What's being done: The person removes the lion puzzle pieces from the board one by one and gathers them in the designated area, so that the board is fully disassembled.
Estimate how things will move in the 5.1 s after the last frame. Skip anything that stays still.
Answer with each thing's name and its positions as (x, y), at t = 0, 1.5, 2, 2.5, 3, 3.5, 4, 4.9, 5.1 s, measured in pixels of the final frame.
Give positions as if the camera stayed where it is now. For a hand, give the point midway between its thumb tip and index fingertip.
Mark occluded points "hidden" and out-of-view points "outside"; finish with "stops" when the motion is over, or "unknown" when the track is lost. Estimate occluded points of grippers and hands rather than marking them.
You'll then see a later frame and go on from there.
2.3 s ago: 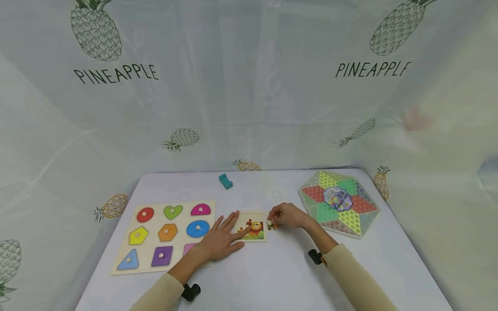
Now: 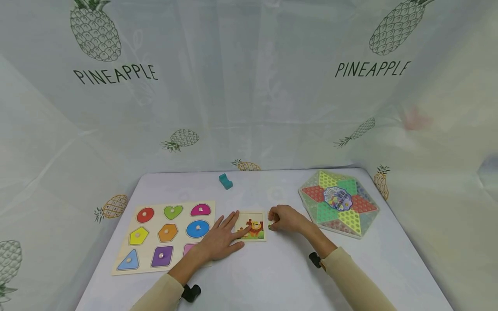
lion puzzle piece with red mane: (251, 225) (251, 226) (251, 225) (251, 224) (250, 224) (254, 220) (270, 220) (284, 224) (285, 225)
right hand: (272, 228) (251, 224) (252, 222) (250, 221) (250, 223) (252, 217) (270, 214) (287, 223) (286, 223)

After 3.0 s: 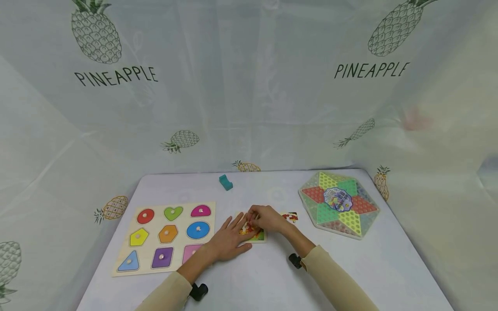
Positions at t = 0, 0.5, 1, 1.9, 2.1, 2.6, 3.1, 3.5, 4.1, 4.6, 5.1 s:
lion puzzle piece with red mane: (251, 225) (254, 221) (270, 220) (285, 225) stops
right hand: (250, 224) (252, 218) (270, 215) (287, 224) (286, 224) (285, 224) (285, 224) (285, 224) (285, 224) (284, 224) (280, 221)

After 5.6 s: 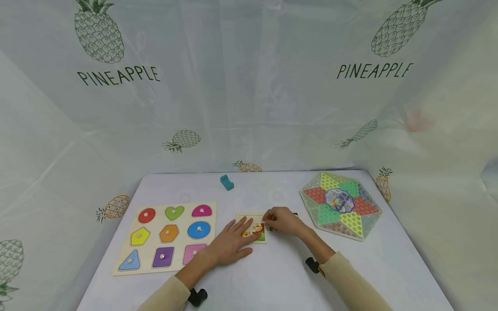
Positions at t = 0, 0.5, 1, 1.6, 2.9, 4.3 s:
lion puzzle piece with face and mane: (260, 227) (258, 228) (258, 227) (258, 227) (291, 224) (293, 226)
right hand: (265, 225) (259, 228) (258, 229) (259, 227) (293, 224) (297, 227)

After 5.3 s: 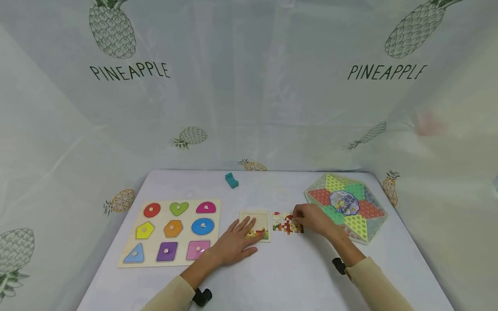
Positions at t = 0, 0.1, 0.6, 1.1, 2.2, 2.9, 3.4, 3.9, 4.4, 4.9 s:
lion puzzle corner piece, orange and green: hidden hidden (247, 233) (246, 234) (246, 233) (246, 233) (246, 232) (260, 226) (277, 232) (278, 237)
right hand: (296, 222) (292, 222) (267, 225) (250, 236) (248, 230) (247, 232) (246, 230) (261, 222) (279, 231) (280, 235)

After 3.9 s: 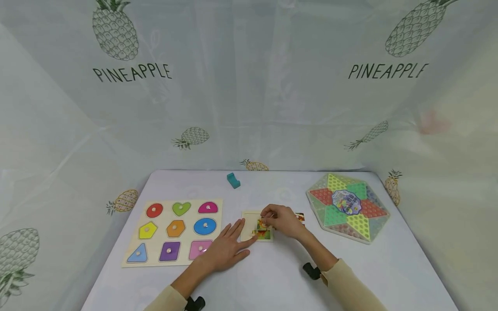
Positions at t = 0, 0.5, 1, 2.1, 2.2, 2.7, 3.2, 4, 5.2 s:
lion puzzle corner piece, orange and green: (262, 225) (279, 232) (280, 237) stops
right hand: (263, 222) (281, 231) (282, 235) (282, 235) (281, 234) (267, 225) (258, 231) stops

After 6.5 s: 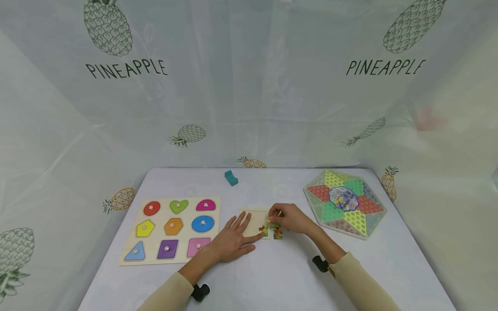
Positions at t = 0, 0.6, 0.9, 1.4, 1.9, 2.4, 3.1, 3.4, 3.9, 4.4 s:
lion puzzle edge piece with yellow body: (271, 224) (288, 233) (288, 233) (288, 234) (289, 234) (288, 234) (288, 235) (289, 237) hidden hidden
right hand: (271, 222) (288, 234) (289, 235) (288, 235) (288, 236) (288, 236) (285, 232) (277, 230) (265, 234) (264, 230)

